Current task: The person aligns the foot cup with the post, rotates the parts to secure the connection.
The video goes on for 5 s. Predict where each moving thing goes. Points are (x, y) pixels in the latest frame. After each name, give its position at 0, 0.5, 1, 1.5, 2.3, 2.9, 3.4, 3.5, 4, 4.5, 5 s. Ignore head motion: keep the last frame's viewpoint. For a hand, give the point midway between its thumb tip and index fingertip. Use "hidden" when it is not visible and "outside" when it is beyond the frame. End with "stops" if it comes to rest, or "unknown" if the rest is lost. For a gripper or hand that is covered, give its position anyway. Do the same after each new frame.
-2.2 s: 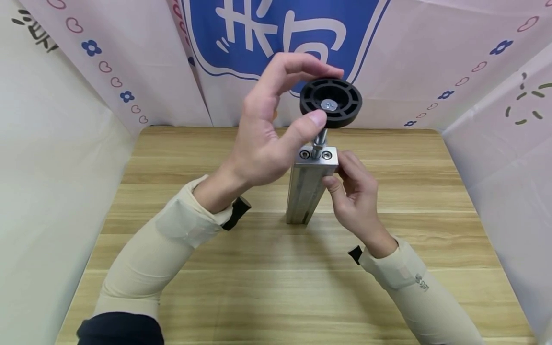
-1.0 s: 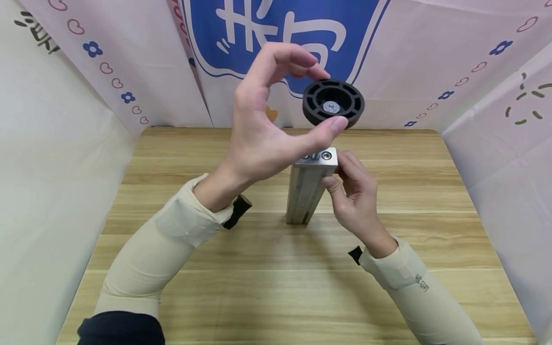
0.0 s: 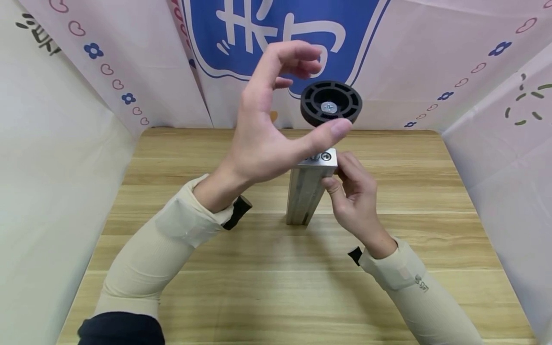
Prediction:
left hand: (321, 91) (320, 93) (315, 93) (310, 92) (324, 93) (316, 93) (319, 93) (320, 93) (323, 93) (319, 92) (315, 93)

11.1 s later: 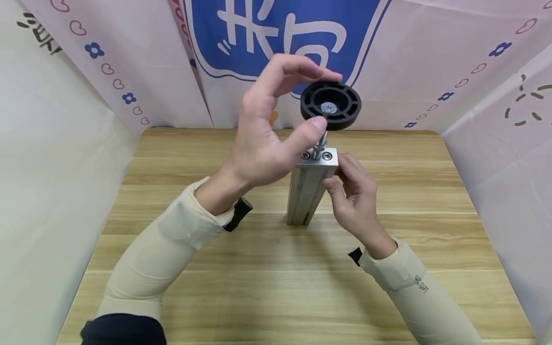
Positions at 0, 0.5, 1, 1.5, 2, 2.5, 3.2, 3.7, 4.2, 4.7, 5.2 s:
left hand: (313, 95) (322, 95) (324, 95) (320, 97) (317, 96) (322, 95) (324, 97) (317, 97) (316, 95) (326, 99) (325, 99)

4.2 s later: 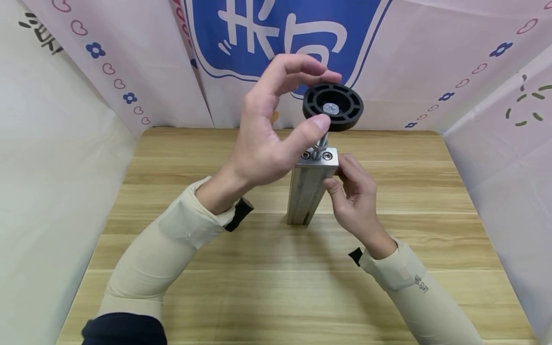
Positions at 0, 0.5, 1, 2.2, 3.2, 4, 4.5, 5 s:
left hand: (316, 94) (326, 99) (326, 99) (331, 101) (319, 91) stops

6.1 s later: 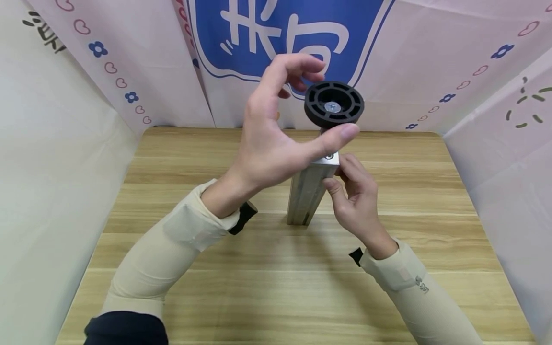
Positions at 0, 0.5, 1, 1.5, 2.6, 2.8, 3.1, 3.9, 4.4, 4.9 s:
left hand: (328, 99) (325, 99) (320, 97) (328, 97) (319, 98) (320, 97) (325, 98) (326, 97) (316, 97) (325, 96)

